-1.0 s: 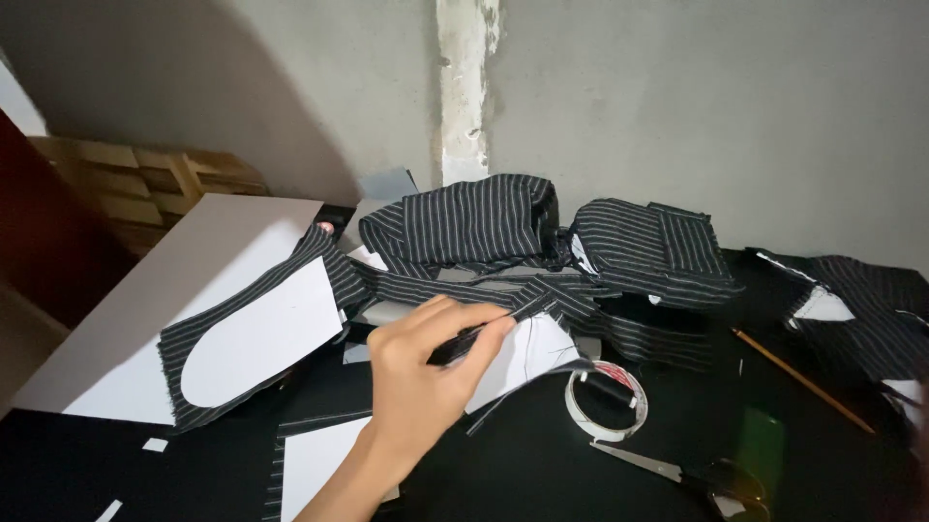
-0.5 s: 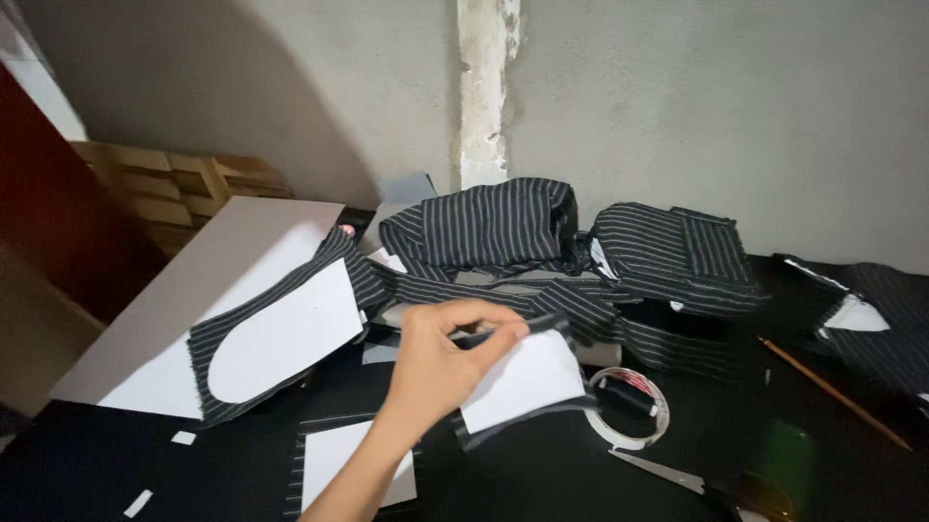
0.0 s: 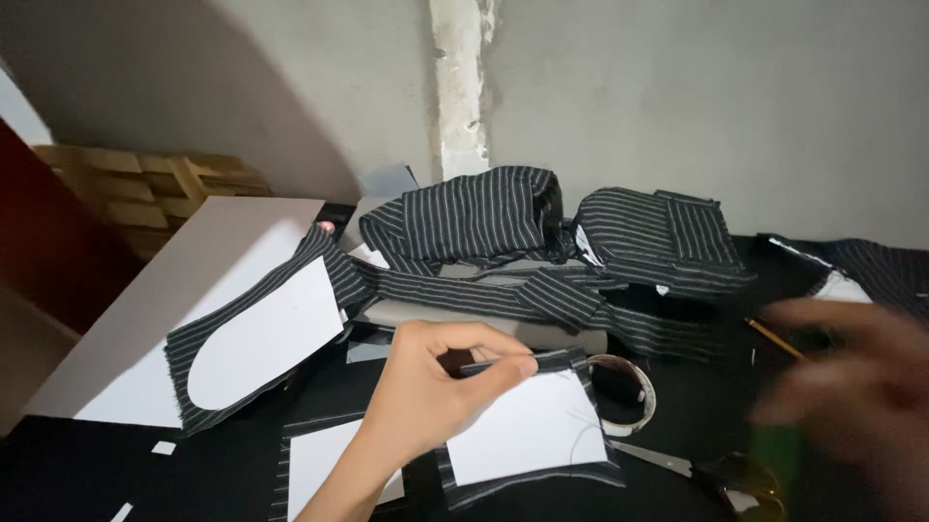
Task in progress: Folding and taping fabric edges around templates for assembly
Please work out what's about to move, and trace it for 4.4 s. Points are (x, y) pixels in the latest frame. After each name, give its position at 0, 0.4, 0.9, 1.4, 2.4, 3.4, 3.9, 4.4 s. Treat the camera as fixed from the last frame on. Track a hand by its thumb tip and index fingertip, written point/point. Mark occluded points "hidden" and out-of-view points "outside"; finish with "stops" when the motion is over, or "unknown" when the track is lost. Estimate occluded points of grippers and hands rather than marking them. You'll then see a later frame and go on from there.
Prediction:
pinstriped fabric piece with white template and loose thread: (525, 428) (546, 459) (548, 455) (549, 449) (578, 381) (555, 436) (545, 460) (534, 449)
left hand: (532, 360)/(533, 365) (559, 396)/(558, 395) (565, 403)/(563, 388) (568, 402)/(554, 396) (554, 425)/(565, 387) (580, 435)/(577, 430) (579, 424)/(567, 427) (562, 402)/(556, 402)

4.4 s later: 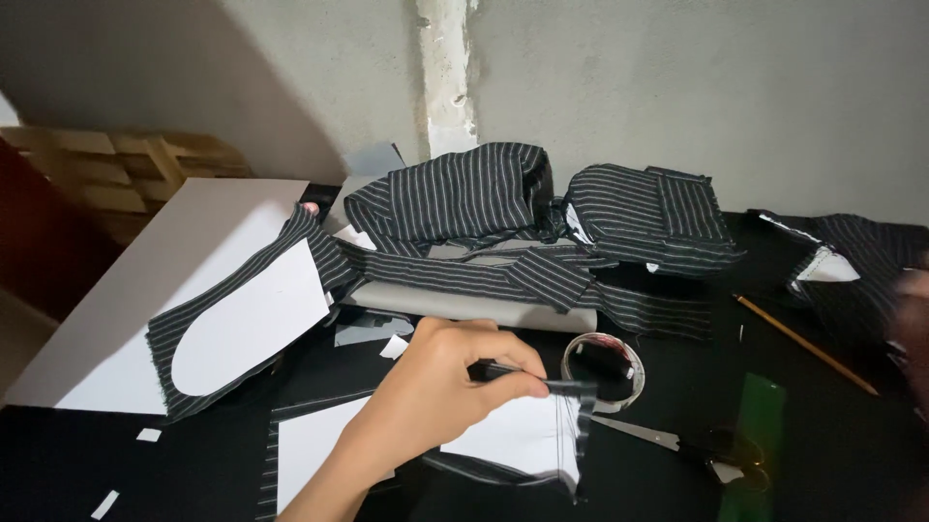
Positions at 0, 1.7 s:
pinstriped fabric piece with white template and loose thread: (517, 432) (509, 409)
left hand: (545, 383)/(539, 384) (524, 365)/(518, 360)

